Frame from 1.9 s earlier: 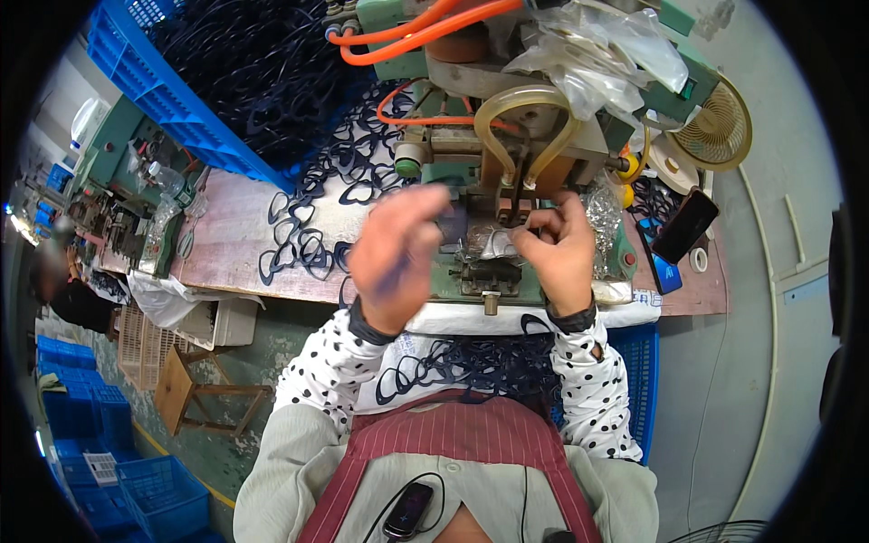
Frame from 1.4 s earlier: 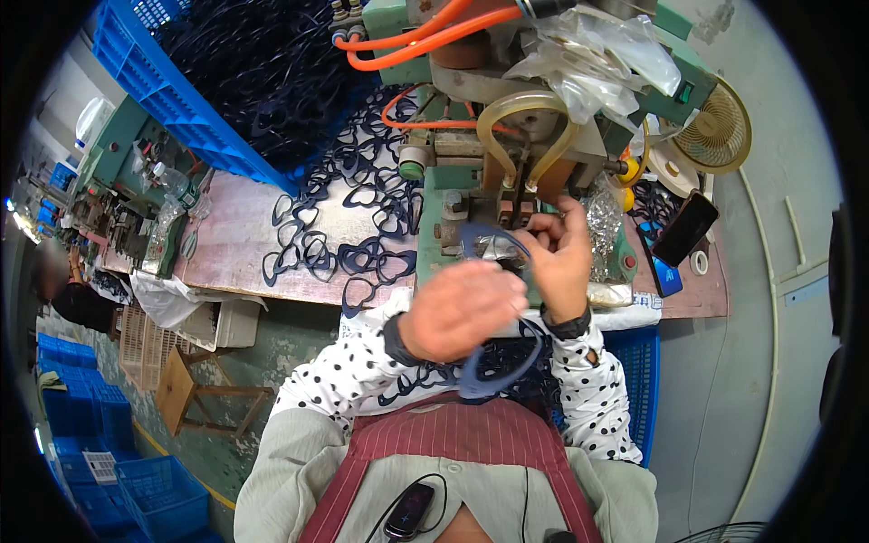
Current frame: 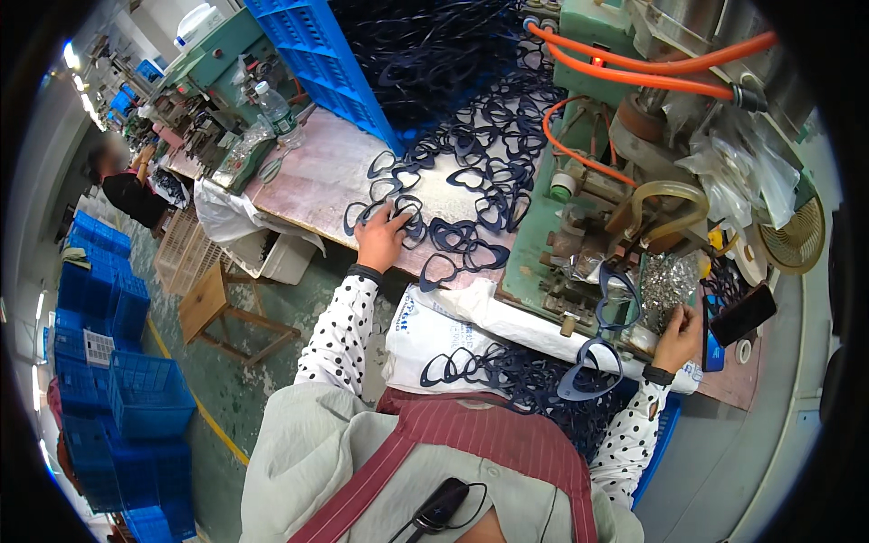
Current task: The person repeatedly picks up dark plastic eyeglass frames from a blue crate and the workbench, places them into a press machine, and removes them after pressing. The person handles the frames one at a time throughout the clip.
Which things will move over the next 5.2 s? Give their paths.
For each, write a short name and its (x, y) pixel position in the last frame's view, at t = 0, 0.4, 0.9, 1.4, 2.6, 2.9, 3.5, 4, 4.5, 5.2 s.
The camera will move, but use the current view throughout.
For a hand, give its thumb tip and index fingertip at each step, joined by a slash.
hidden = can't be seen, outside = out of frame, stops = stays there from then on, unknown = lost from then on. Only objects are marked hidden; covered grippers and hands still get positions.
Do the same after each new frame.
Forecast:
dark plastic eyeglass frame: (382, 217) (464, 211) (583, 336) (593, 337) (591, 336) (591, 336) (584, 333) hidden hidden hidden
dark plastic eyeglass frame: hidden hidden hidden hidden (443, 207) (459, 196) (552, 309) (561, 200) (588, 340) (595, 334)
left hand: (403, 234)/(405, 216) (479, 219)/(491, 197) (588, 345)/(622, 338) (589, 351)/(620, 351) (464, 215)/(447, 223) (467, 199)/(459, 205) (549, 281)/(563, 281) (554, 180)/(566, 173) (596, 317)/(603, 320) (603, 306)/(610, 309)
right hand: (680, 309)/(682, 306) (667, 292)/(668, 289) (618, 273)/(645, 253) (671, 285)/(692, 271) (676, 308)/(676, 305) (670, 298)/(672, 291) (615, 270)/(639, 252) (616, 268)/(639, 245) (628, 268)/(652, 246) (654, 315)/(665, 315)

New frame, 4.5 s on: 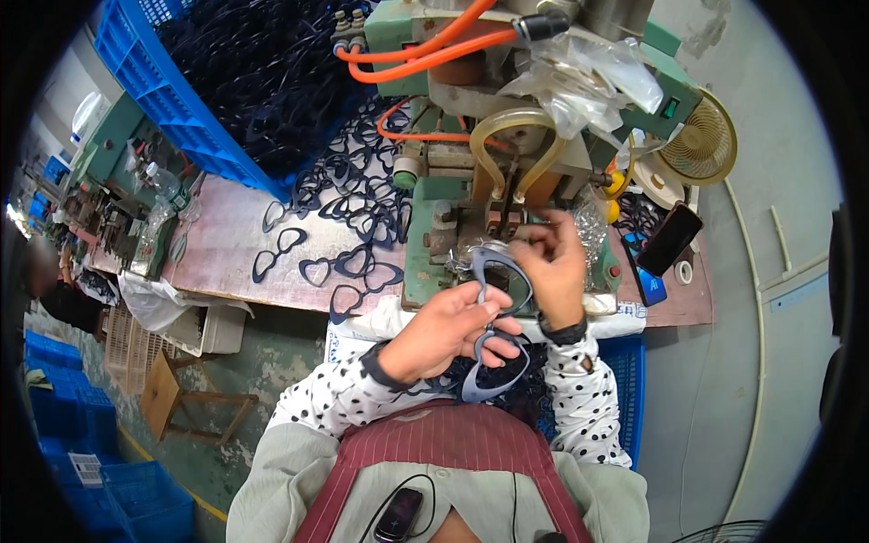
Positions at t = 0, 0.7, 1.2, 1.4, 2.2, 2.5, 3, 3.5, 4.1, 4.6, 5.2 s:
dark plastic eyeglass frame: (365, 288) (365, 288) (365, 287) (364, 287) (397, 263) (421, 236) (416, 196) (493, 317) (511, 313) stops
left hand: (493, 299)/(505, 299) (499, 286)/(512, 286) (388, 298)/(384, 287) (378, 298)/(370, 287) (404, 266)/(407, 247) (415, 228)/(419, 209) (415, 198)/(425, 189) (488, 323)/(513, 306) (499, 320)/(531, 307) (500, 331)/(530, 318) (358, 203)/(346, 210)
right hand: (517, 241)/(537, 212) (573, 273)/(585, 269) (574, 263)/(582, 259) (582, 259)/(587, 259) (536, 253)/(537, 238) (503, 249)/(513, 229) (496, 243)/(518, 218) (514, 240)/(541, 210) (610, 270)/(626, 258) (576, 261)/(583, 261) (591, 256)/(594, 253)

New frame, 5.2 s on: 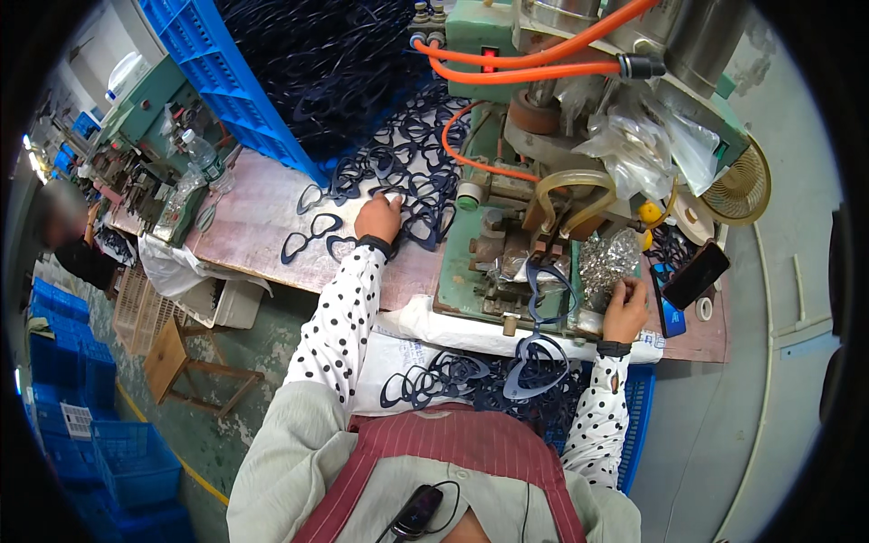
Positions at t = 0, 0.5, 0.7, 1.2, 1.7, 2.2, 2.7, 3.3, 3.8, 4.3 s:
dark plastic eyeglass frame: (387, 198) (448, 269) (520, 330) (527, 355) (536, 331) (541, 329) (541, 329) (532, 332) hidden hidden
dark plastic eyeglass frame: hidden hidden hidden hidden hidden hidden hidden (395, 208) (502, 320) (534, 333)
left hand: (397, 198)/(383, 204) (466, 270)/(479, 252) (527, 325)/(553, 312) (527, 361)/(561, 357) (533, 345)/(564, 339) (464, 287)/(473, 268) (371, 250)/(375, 241) (407, 200)/(414, 209) (510, 322)/(527, 305) (537, 347)/(560, 327)
right hand: (620, 281)/(624, 279) (594, 268)/(596, 258) (561, 273)/(568, 255) (546, 259)/(574, 233) (611, 300)/(623, 290) (618, 283)/(620, 284) (624, 285)/(626, 282) (568, 276)/(568, 259) (544, 260)/(571, 235) (612, 295)/(625, 286)

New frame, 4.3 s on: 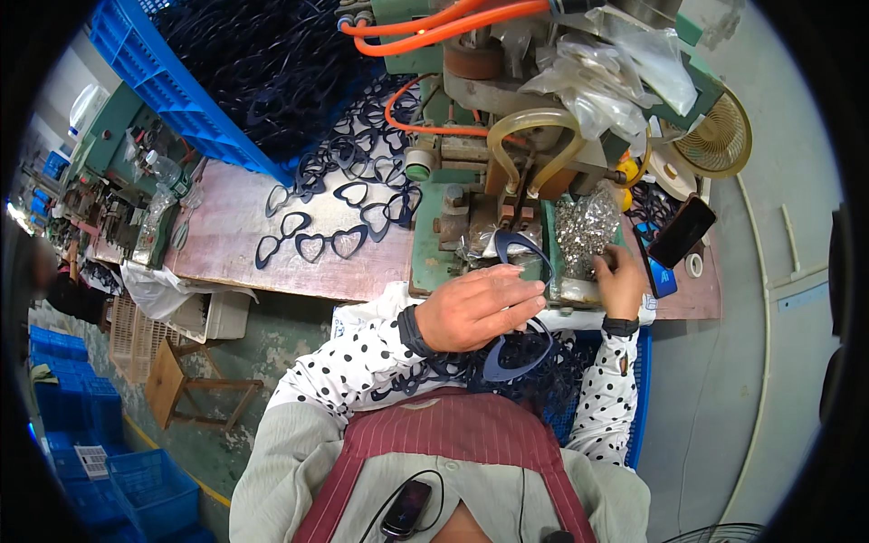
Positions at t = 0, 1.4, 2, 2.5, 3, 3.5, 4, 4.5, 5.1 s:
dark plastic eyeglass frame: (331, 243) (361, 207) (441, 159) (443, 167) (520, 307) (516, 307) (525, 302) stops
dark plastic eyeglass frame: (282, 239) (282, 239) (282, 239) (282, 239) (282, 239) (282, 239) (279, 238) (315, 215) (506, 308)
left hand: (519, 323)/(540, 300) (368, 214)/(368, 196) (438, 175)/(441, 162) (440, 180)/(439, 168) (513, 316)/(540, 306) (514, 320)/(539, 306) (300, 237)/(288, 228) (330, 221)/(321, 215) (512, 318)/(531, 308)
right hand: (595, 259)/(608, 249) (606, 242)/(608, 234) (546, 235)/(550, 223) (509, 230)/(538, 218) (600, 226)/(613, 216) (586, 254)/(595, 252) (602, 248)/(603, 242) (604, 247)/(606, 242) (586, 237)/(588, 230)

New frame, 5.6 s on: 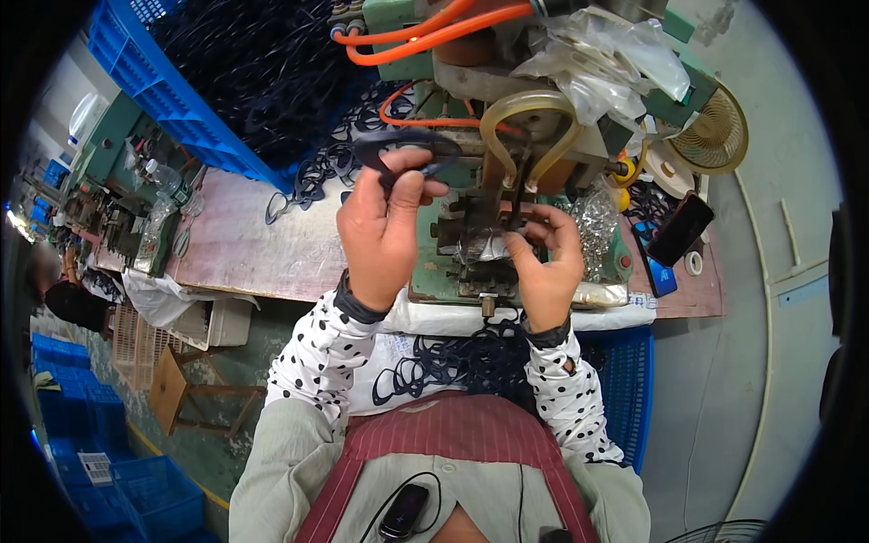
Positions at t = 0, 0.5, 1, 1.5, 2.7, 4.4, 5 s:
dark plastic eyeglass frame: (406, 153) (515, 311) (519, 312) (513, 309) (513, 309) (513, 309) hidden
dark plastic eyeglass frame: hidden hidden hidden hidden hidden (338, 260) (334, 217)
bunch of dark eyeglass frames: hidden hidden hidden hidden (316, 21) (350, 190) (350, 190)
left hand: (418, 181)/(424, 163) (512, 323)/(541, 309) (506, 316)/(538, 307) (447, 281)/(460, 261) (327, 74)/(329, 64) (352, 268)/(343, 259) (350, 230)/(343, 226)
right hand: (507, 237)/(531, 211) (565, 226)/(589, 203) (561, 240)/(561, 223) (611, 256)/(613, 254) (609, 250)/(614, 248) (604, 244)/(607, 241) (568, 237)/(567, 226)

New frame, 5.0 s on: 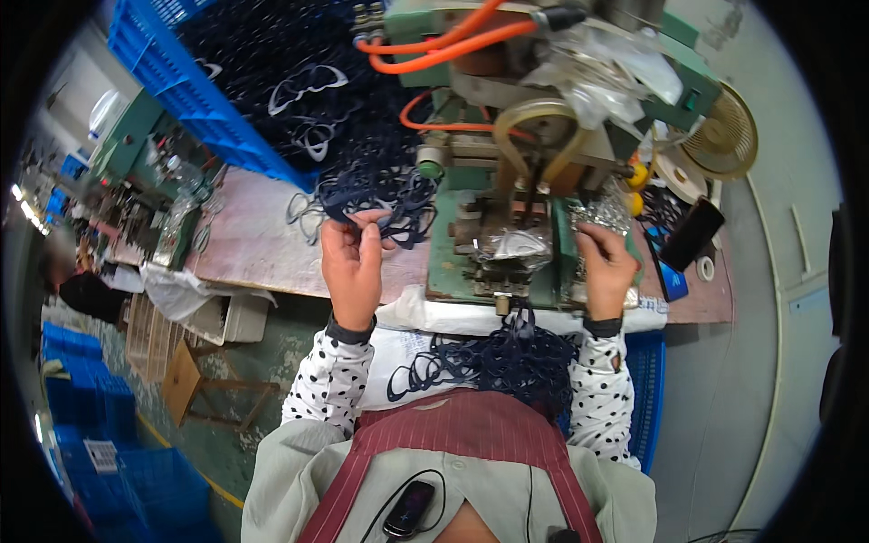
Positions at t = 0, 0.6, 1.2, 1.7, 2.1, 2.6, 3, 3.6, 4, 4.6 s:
dark plastic eyeglass frame: (357, 216) (415, 169) (529, 308) (535, 304) (533, 304) (533, 304) (532, 309) hidden hidden hidden
dark plastic eyeglass frame: hidden hidden hidden hidden hidden (378, 218) (509, 303) (528, 308) stops
left hand: (374, 227)/(367, 223) (440, 196)/(450, 179) (522, 315)/(549, 302) (502, 320)/(518, 302) (326, 184)/(320, 195) (393, 226)/(388, 228) (499, 298)/(525, 278) (526, 320)/(551, 309) (525, 315)/(551, 301) (401, 205)/(402, 195)
right hand: (584, 241)/(583, 230) (519, 235)/(549, 208) (621, 260)/(629, 250) (612, 254)/(613, 251) (616, 255)/(617, 251) (599, 248)/(599, 238) (536, 247)/(550, 220) (594, 235)/(611, 215) (596, 260)/(604, 251) (601, 253)/(609, 247)

